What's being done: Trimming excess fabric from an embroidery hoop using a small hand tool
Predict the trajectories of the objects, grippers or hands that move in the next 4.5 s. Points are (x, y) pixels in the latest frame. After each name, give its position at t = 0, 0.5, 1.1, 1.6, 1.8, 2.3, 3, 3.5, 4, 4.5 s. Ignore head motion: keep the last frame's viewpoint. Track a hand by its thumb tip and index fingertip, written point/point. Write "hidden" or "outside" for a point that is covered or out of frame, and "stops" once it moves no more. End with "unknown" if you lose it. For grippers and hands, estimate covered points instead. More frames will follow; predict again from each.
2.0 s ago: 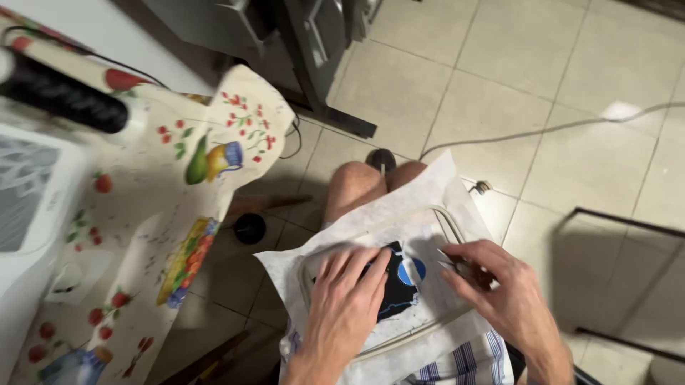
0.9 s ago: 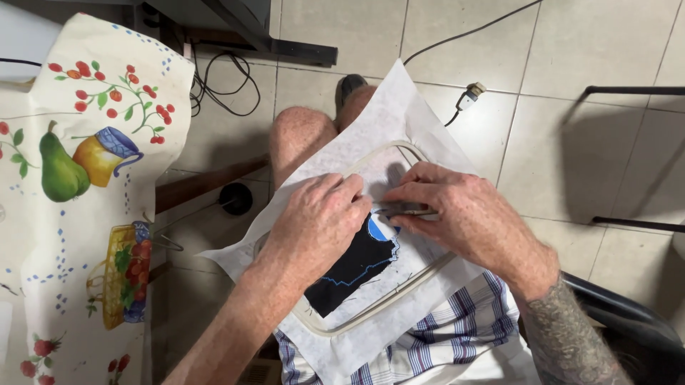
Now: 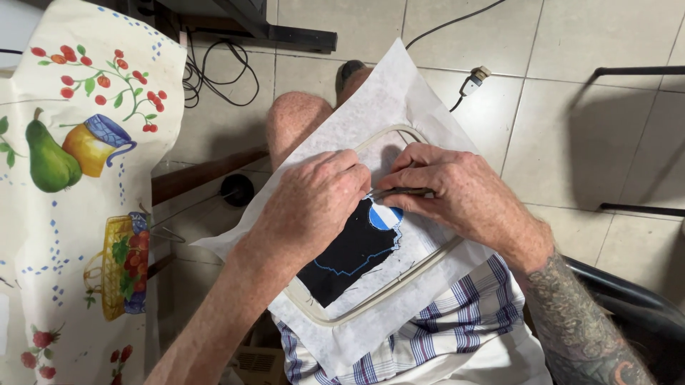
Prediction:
small dark thread snips: (400, 191) (396, 193) (399, 195) (391, 195) (390, 196) (396, 200) (390, 203) (392, 200) (381, 220) (379, 219)
left hand: (357, 185)/(355, 196) (352, 184)/(353, 198) (353, 180)/(350, 198) (357, 183)/(352, 193) (362, 184)/(352, 193) (357, 187)/(350, 197) (355, 186)/(346, 196) (352, 182)/(343, 188) (347, 192)/(341, 203) (341, 194)/(337, 205)
right hand: (384, 208)/(377, 189) (379, 208)/(370, 190) (384, 214)/(373, 193) (373, 213)/(364, 194) (373, 213)/(364, 195) (377, 218)/(366, 189) (369, 213)/(363, 193) (375, 211)/(372, 185) (362, 225)/(365, 198) (360, 214)/(358, 201)

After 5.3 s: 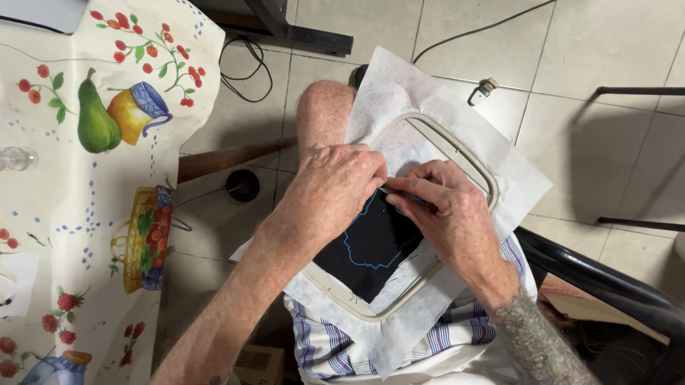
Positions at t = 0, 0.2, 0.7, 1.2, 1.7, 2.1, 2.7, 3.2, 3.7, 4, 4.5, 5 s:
embroidery hoop with white backing and black fabric: (391, 216) (391, 216) (396, 216) (403, 213) (417, 197) (417, 199) (419, 199) (415, 200) stops
small dark thread snips: (412, 199) (412, 198) (422, 176) (417, 161) (484, 164) (449, 149) (441, 151) (454, 147) (441, 144) (439, 146) (440, 144) (434, 149)
left hand: (375, 175)/(372, 186) (375, 175)/(372, 186) (372, 186)/(386, 178) (387, 197)/(376, 191) (403, 166)/(405, 170) (408, 158)/(411, 164) (410, 152)/(408, 162) (409, 164)/(405, 169) stops
right hand: (392, 198)/(389, 182) (394, 195)/(388, 180) (412, 191)/(409, 176) (417, 186)/(397, 173) (475, 186)/(455, 162) (446, 171)/(424, 147) (433, 177)/(413, 162) (448, 173)/(428, 156) (433, 171)/(417, 161) (430, 172)/(414, 161) stops

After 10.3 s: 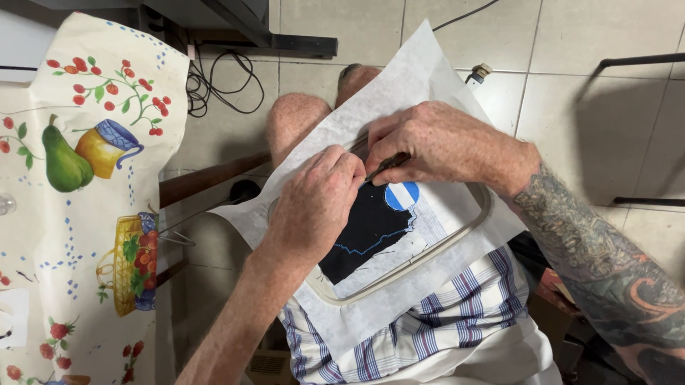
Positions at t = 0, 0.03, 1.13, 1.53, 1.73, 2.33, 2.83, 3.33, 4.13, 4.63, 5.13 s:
left hand: (362, 177)/(358, 181) (362, 176)/(358, 181) (359, 184)/(359, 184) (357, 184)/(359, 183) (354, 184)/(357, 184) (356, 182)/(356, 184) (356, 183)/(354, 183) (356, 182)/(356, 177) (353, 194)/(352, 190) (349, 186)/(351, 186) (349, 188)/(348, 188)
right hand: (374, 188)/(370, 179) (374, 187)/(371, 180) (377, 188)/(371, 178) (375, 187)/(372, 180) (382, 192)/(374, 173) (372, 193)/(368, 181) (374, 196)/(369, 177) (368, 193)/(361, 185) (373, 195)/(374, 180) (365, 197)/(359, 186) (365, 198)/(357, 186)

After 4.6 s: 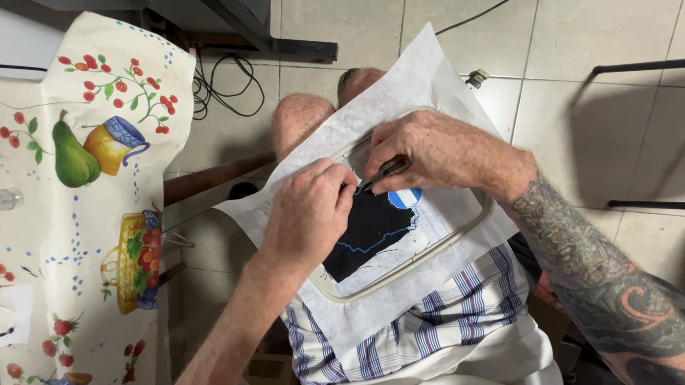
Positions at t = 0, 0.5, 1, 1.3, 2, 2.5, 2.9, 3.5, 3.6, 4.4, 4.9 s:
embroidery hoop with white backing and black fabric: (380, 204) (378, 204) (378, 205) (378, 204) (376, 205) (375, 204) (375, 204) (375, 190) stops
small dark thread snips: (384, 172) (382, 171) (380, 168) (374, 171) (382, 179) (379, 177) (380, 176) (377, 180) (377, 177) (378, 181) (373, 190)
left hand: (351, 183)/(353, 184) (352, 185)/(351, 185) (350, 187)/(351, 185) (350, 187)/(351, 186) (350, 188)/(350, 186) (351, 185)/(351, 184) (351, 185)/(351, 184) (341, 177)/(342, 176) stops
right hand: (368, 193)/(362, 182) (368, 194)/(361, 183) (371, 186)/(366, 177) (360, 197)/(354, 186) (374, 196)/(365, 183) (368, 198)/(359, 182) (366, 193)/(360, 186) (359, 195)/(359, 180) (357, 192)/(355, 175) (363, 192)/(357, 176) (351, 193)/(349, 180)

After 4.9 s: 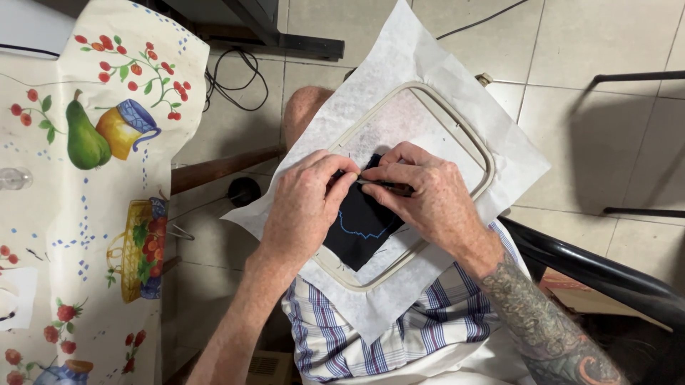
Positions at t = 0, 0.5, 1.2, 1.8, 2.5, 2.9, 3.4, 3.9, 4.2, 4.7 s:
small dark thread snips: (389, 186) (392, 188) (393, 172) (385, 168) (378, 167) (379, 169) (379, 167) (375, 170) (376, 171) (382, 170)
left hand: (356, 171)/(357, 170) (354, 170)/(357, 170) (345, 183)/(360, 176) (347, 178)/(350, 177) (348, 179)/(350, 174) (346, 180)/(348, 175) (345, 180)/(352, 177) (344, 176)/(350, 175) (344, 176)/(350, 175) (343, 196)/(341, 184)
right hand: (366, 189)/(365, 175) (368, 187)/(364, 177) (375, 191)/(371, 172) (372, 187)/(366, 168) (363, 187)/(354, 178) (365, 191)/(357, 181) (365, 191)/(352, 179) (363, 192)/(348, 182) (363, 193)/(350, 184) (373, 191)/(361, 175)

